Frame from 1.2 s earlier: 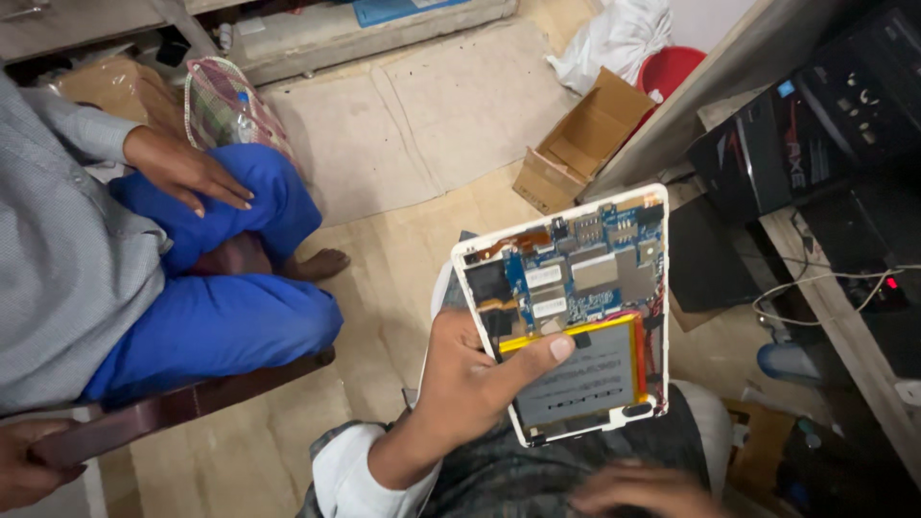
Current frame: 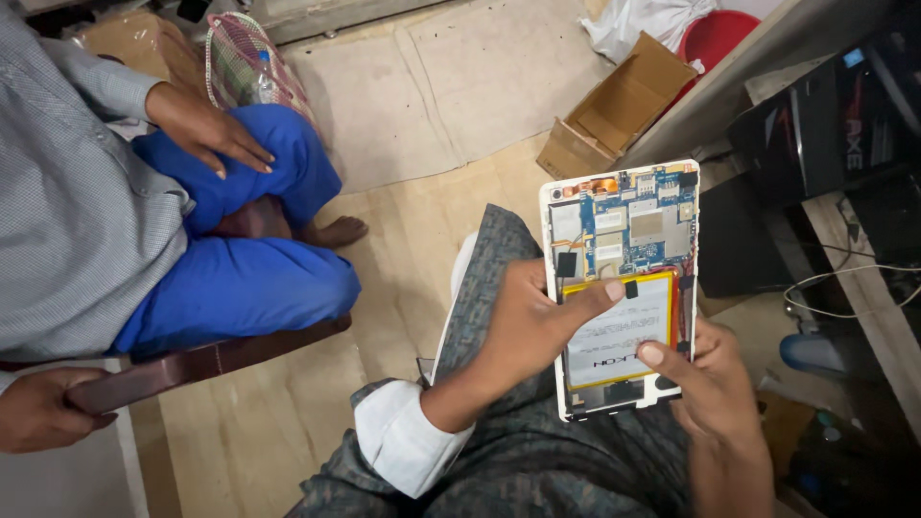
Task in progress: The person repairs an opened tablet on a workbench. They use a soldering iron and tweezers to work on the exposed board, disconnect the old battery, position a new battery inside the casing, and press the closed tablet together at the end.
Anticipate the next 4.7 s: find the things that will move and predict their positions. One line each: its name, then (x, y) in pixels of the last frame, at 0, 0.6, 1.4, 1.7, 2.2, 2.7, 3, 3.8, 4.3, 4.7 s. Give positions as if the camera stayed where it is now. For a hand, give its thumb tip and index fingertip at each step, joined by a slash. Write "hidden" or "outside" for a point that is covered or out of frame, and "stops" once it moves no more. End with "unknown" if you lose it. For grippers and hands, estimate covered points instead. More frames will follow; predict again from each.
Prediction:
white tablet with open back: (620, 291) (634, 321) (593, 312) (559, 322) (554, 324) stops
left hand: (617, 287)/(625, 282) (623, 357)/(674, 254) (606, 351)/(586, 269) (575, 352)/(552, 279) (568, 353)/(547, 283) (566, 350)/(543, 280) (563, 349)/(541, 281) stops
right hand: (648, 351)/(635, 318) (655, 348)/(619, 331) (658, 304)/(649, 288) (618, 291)/(606, 288) (614, 292)/(604, 295) (611, 288)/(602, 293) (610, 288)/(601, 292) (607, 283)/(597, 288) (603, 277)/(592, 284) (602, 275)/(593, 281)

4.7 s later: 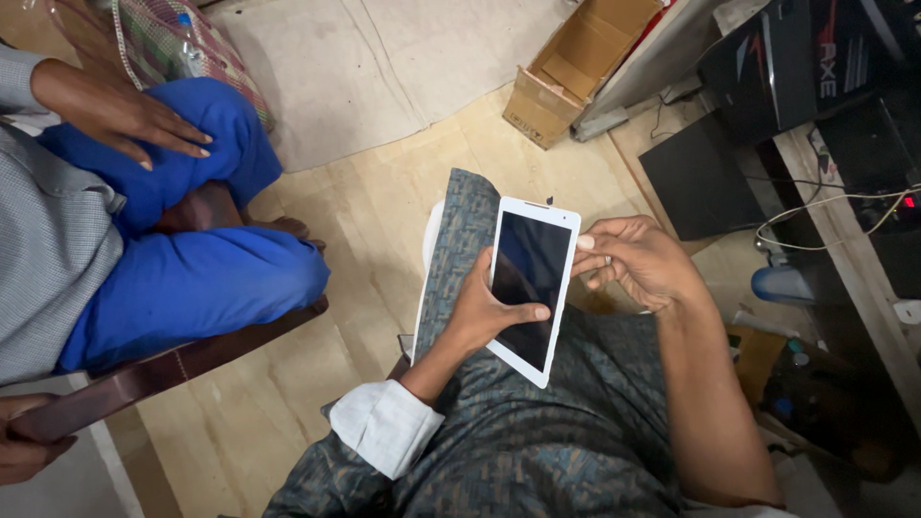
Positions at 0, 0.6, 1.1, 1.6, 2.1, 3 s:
left hand: (546, 311)/(518, 250) (547, 310)/(516, 248) (547, 311)/(517, 250) (547, 309)/(516, 250) (546, 309)/(515, 251) (545, 294)/(501, 240)

